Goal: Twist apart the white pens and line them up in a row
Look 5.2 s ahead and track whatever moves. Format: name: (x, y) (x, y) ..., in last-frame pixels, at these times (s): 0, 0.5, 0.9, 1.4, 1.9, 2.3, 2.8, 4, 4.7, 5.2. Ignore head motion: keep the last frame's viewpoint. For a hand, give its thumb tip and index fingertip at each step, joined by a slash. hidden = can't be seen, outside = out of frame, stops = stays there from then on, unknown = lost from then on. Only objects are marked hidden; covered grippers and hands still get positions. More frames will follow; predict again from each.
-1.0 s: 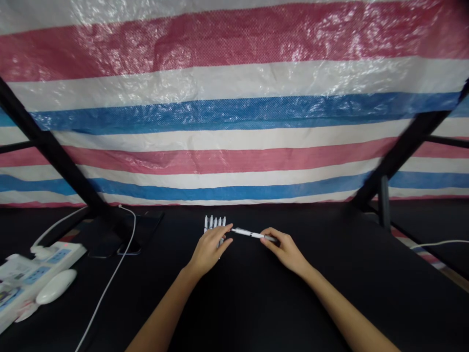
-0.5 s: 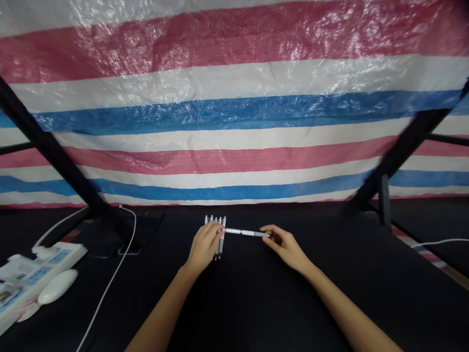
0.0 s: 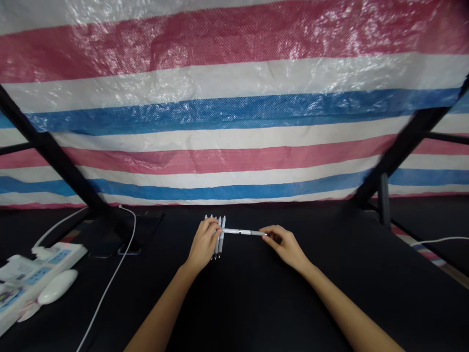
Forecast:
white pen with grey grip: (244, 232) (247, 229) (246, 230) (246, 229) (243, 231) (246, 227) (245, 228) (220, 220) (239, 223) (243, 230)
left hand: (219, 229)/(222, 230) (222, 232)/(223, 228) (221, 231)/(224, 232) (222, 232)/(225, 231) (219, 225)/(218, 241) (222, 230)/(224, 228) (223, 230)/(225, 231) (200, 215)/(202, 225) (210, 218)/(214, 227) (223, 228)/(224, 237)
right hand: (263, 235)/(259, 232) (267, 229)/(264, 226) (266, 230)/(263, 227) (266, 230)/(263, 226) (263, 233)/(261, 230) (267, 229)/(265, 226) (265, 231)/(264, 227) (271, 226)/(270, 221) (269, 227)/(267, 222) (265, 232)/(262, 227)

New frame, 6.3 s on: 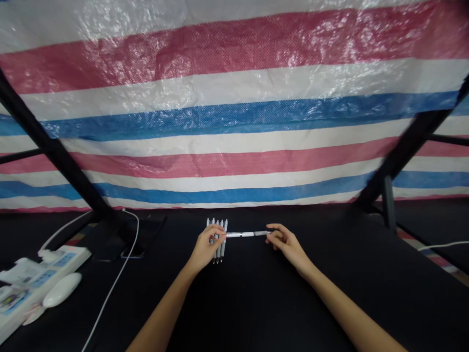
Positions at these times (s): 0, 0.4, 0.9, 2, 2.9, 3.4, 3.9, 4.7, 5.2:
white pen with grey grip: (246, 234) (242, 240) (240, 241) (242, 234) (244, 236) (246, 236) (246, 236) (241, 237) (204, 250)
left hand: (226, 236)/(225, 237) (224, 234)/(224, 234) (225, 231)/(222, 231) (221, 229)/(221, 228) (223, 230)/(223, 229) (224, 233)/(225, 232) (224, 230)/(223, 226) (216, 220)/(222, 221) (198, 222)/(199, 224)
right hand: (267, 233)/(265, 229) (263, 244)/(261, 238) (261, 250)/(261, 248) (263, 239)/(264, 246) (266, 236)/(264, 256) (267, 233)/(269, 262) (268, 234)/(272, 264) (264, 239)/(263, 272) (284, 219)/(282, 229)

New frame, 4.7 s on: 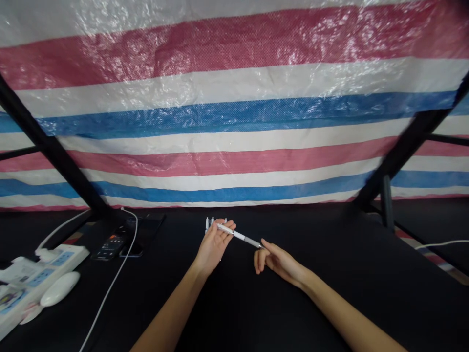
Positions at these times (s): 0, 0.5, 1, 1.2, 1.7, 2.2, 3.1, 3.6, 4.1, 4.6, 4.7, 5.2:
white pen with grey grip: (240, 236) (203, 249) (200, 247) (201, 247) (201, 247) (201, 245) (200, 245) (199, 246) (220, 235) (226, 245) (226, 244) (227, 237)
bunch of white pens: (213, 222) (213, 222) (213, 222) (213, 222) (213, 222) (213, 222) (213, 222) (213, 222) (213, 222) (213, 222) (213, 222) (217, 238)
left hand: (215, 219)/(221, 220) (197, 221)/(198, 223) (197, 219)/(199, 218) (197, 219)/(199, 218) (196, 220)/(199, 216) (197, 217)/(206, 215) (196, 217)/(204, 213) (195, 218)/(201, 213) (222, 206)/(224, 205) (231, 216)/(232, 215) (230, 214)/(230, 211) (209, 255)/(210, 223)
right hand: (263, 238)/(262, 271) (283, 218)/(281, 228) (286, 221)/(285, 224) stops

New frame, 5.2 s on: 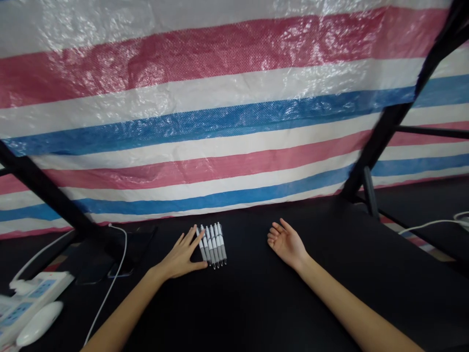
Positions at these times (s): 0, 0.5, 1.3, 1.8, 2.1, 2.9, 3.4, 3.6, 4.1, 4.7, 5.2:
white pen with grey grip: (222, 243) (268, 239) (282, 238) stops
bunch of white pens: (210, 245) (257, 241) (269, 240) stops
left hand: (204, 264)/(203, 231) (258, 261)/(250, 225) (208, 238)/(206, 231) (204, 240)/(203, 232) (200, 237)/(199, 229) (194, 235)/(191, 228) (195, 236)/(191, 230) (195, 236)/(191, 230) (193, 235)/(191, 232) (193, 236)/(192, 237) (192, 237)/(190, 238)
right hand: (278, 219)/(276, 224) (291, 212)/(288, 216) (297, 213)/(295, 215) stops

